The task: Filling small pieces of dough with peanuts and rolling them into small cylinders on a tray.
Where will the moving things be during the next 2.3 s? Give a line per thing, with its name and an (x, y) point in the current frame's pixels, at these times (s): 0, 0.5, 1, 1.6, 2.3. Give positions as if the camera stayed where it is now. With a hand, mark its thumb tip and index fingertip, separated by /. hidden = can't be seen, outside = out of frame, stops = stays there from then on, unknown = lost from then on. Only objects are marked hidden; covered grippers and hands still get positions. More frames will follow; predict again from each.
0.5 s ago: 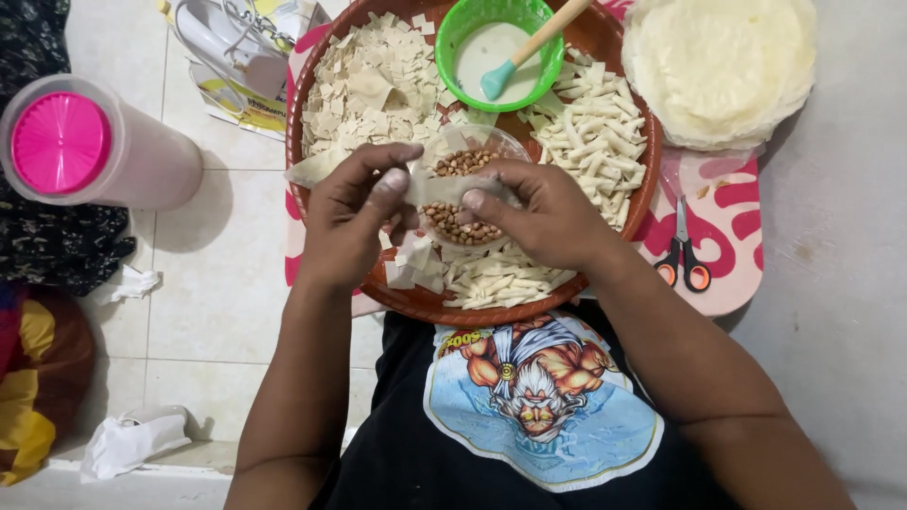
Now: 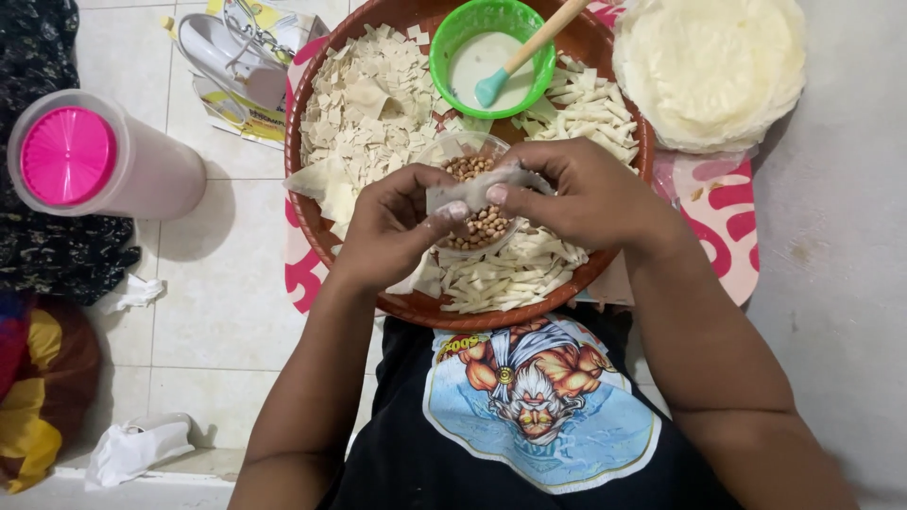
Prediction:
thin translucent dough piece: (472, 191) (473, 188) (477, 172) (448, 152) hidden
left hand: (464, 217)/(460, 197) (460, 198)/(464, 190) (459, 188)/(460, 177) (430, 168)/(432, 150) (342, 234)/(349, 201)
right hand: (501, 197)/(497, 208) (482, 185)/(486, 194) (500, 164)/(492, 171) (471, 155)/(461, 144) (486, 214)/(476, 182)

